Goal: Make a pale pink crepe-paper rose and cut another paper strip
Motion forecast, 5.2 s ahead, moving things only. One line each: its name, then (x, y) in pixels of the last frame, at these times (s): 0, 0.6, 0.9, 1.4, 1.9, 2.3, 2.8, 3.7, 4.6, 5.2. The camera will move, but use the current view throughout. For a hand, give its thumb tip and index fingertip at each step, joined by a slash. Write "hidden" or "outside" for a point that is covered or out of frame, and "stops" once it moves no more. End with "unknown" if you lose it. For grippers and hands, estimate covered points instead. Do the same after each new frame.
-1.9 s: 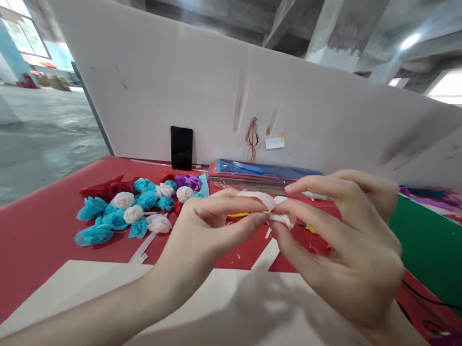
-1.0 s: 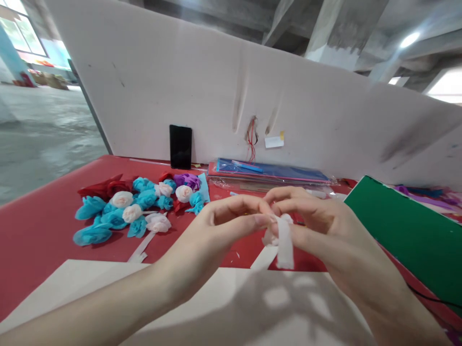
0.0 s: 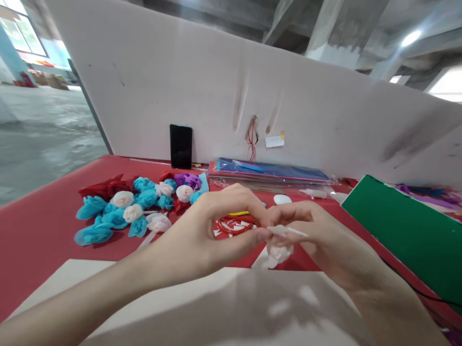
pale pink crepe-paper rose: (279, 247) (274, 235) (272, 227) (269, 224) (271, 221) (283, 226) (288, 233) (290, 224) (285, 200) (286, 201)
left hand: (269, 232)/(275, 239) (262, 225)/(269, 232) (262, 221)/(272, 227) (260, 214)/(275, 217) (258, 212)/(260, 217) (266, 210)/(274, 218) (272, 214)/(279, 220) (273, 217)/(277, 228) (270, 209)/(269, 215) (268, 210)/(277, 214)
right hand: (267, 238)/(269, 244) (269, 225)/(265, 221) (271, 219)/(270, 226) (272, 216)/(266, 226) (271, 220)/(262, 213) (287, 215)/(269, 218) (294, 213)/(277, 226) (277, 228)/(277, 225) (270, 213)/(277, 180) (266, 211)/(278, 181)

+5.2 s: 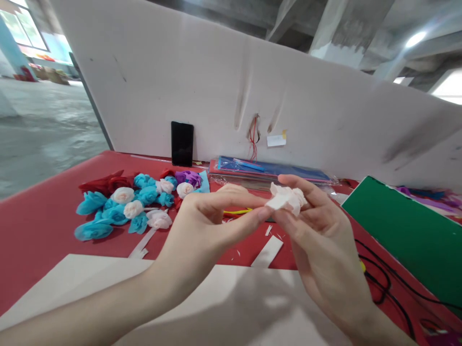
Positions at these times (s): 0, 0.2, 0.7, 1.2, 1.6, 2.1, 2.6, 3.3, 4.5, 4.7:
pale pink crepe-paper rose: (289, 200) (289, 201) (293, 205) (291, 208) (293, 205) (286, 202) (287, 205) (274, 208) (281, 222) (279, 228)
left hand: (270, 208)/(279, 213) (270, 204)/(277, 217) (269, 209)/(278, 224) (274, 207)/(272, 205) (274, 206)/(279, 212) (267, 208)/(278, 218) (268, 206)/(278, 208) (265, 204)/(266, 212) (266, 209)/(264, 217) (269, 213)/(267, 223)
right hand: (269, 209)/(281, 180) (269, 210)/(284, 179) (268, 212)/(288, 184) (273, 221)/(296, 185) (276, 213)/(299, 178) (275, 205)/(288, 186) (271, 210)/(287, 185) (278, 204)/(271, 211) (277, 217)/(277, 226) (276, 224)/(275, 233)

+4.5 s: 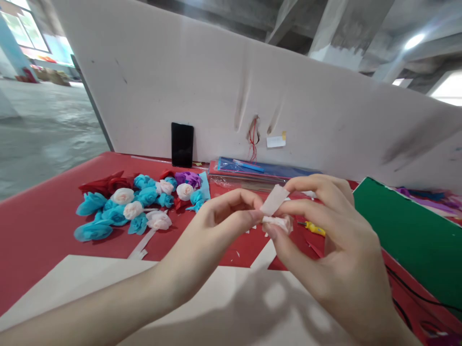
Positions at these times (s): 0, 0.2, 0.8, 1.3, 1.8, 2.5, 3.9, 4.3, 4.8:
pale pink crepe-paper rose: (279, 223) (278, 229) (277, 231) (275, 222) (281, 228) (282, 247) (284, 261) (279, 270) (279, 274)
left hand: (265, 210)/(263, 218) (268, 214)/(266, 224) (268, 226)/(267, 229) (261, 221)/(278, 225) (270, 222)/(284, 233) (273, 228)/(294, 233) (277, 236)/(286, 243) (274, 248)/(275, 254) (271, 254)/(287, 254)
right hand: (275, 218)/(276, 227) (275, 225)/(273, 234) (269, 224)/(267, 232) (272, 218)/(265, 223) (274, 222)/(269, 226) (273, 230)/(274, 231) (276, 260)/(283, 244) (274, 258)/(274, 255) (278, 256)/(264, 252)

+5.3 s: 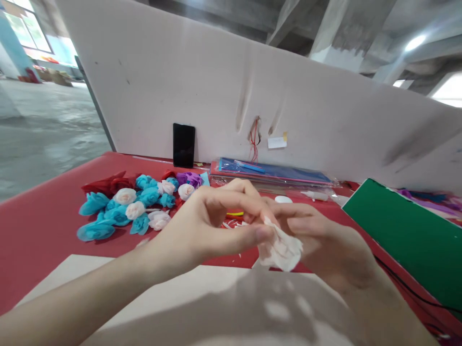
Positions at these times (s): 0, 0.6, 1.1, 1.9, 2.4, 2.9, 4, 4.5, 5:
pale pink crepe-paper rose: (280, 250) (281, 221) (267, 214) (268, 224) (268, 220) (268, 223) (269, 218) (270, 221) (271, 224)
left hand: (275, 231)/(287, 237) (268, 210)/(271, 219) (262, 192)/(254, 210) (269, 208)/(261, 227) (267, 204)/(256, 221) (269, 208)/(257, 227) (264, 194)/(256, 209) (268, 203)/(260, 216) (267, 211)/(273, 221)
right hand: (280, 229)/(270, 233) (260, 228)/(261, 216) (301, 224)/(299, 215) (271, 233)/(267, 239) (299, 222)/(283, 222) (290, 218)/(278, 225) (294, 224)/(302, 206) (266, 223)/(285, 216) (284, 216)/(277, 221)

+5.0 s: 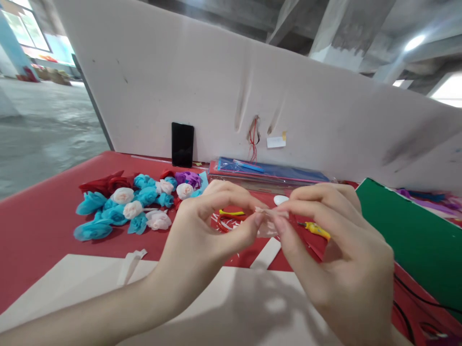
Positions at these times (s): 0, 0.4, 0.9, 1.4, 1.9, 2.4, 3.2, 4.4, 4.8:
pale pink crepe-paper rose: (268, 223) (267, 225) (283, 242) (284, 252) (288, 260) (286, 269) (267, 227) (269, 242) (274, 258)
left hand: (264, 210)/(270, 220) (260, 213)/(271, 224) (269, 224)/(290, 230) (277, 234)/(303, 232) (285, 236)/(301, 202) (283, 251)/(288, 202) (275, 223)/(268, 228) (274, 223)/(272, 232) (273, 236)/(278, 224)
right hand: (281, 216)/(274, 220) (277, 223)/(272, 232) (278, 226)/(277, 224) (273, 239)/(275, 236) (274, 243)/(278, 244) (274, 254)/(281, 257) (274, 221)/(274, 225) (268, 225)/(267, 229) (268, 238)/(271, 242)

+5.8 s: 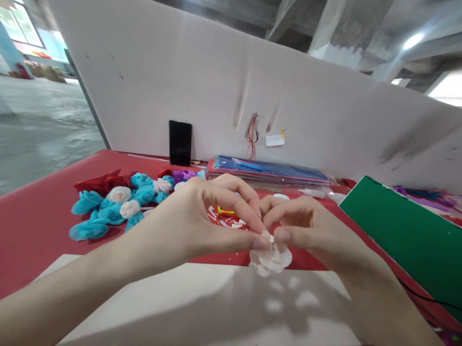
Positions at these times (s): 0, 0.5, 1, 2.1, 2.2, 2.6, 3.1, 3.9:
pale pink crepe-paper rose: (270, 256) (266, 235) (263, 240) (271, 291) (271, 284) (265, 229) (263, 217) (272, 224)
left hand: (266, 241)/(271, 245) (268, 223)/(267, 232) (270, 224)/(271, 233) (268, 269)/(275, 267) (270, 260)/(279, 262) (263, 216)/(258, 223) (256, 200)/(248, 206) (267, 206)/(262, 218)
right hand: (266, 241)/(263, 242) (260, 235)/(256, 226) (257, 235)/(254, 232) (268, 287)/(263, 269) (266, 274)/(259, 259) (277, 215)/(270, 209) (252, 225)/(262, 208) (268, 221)/(264, 219)

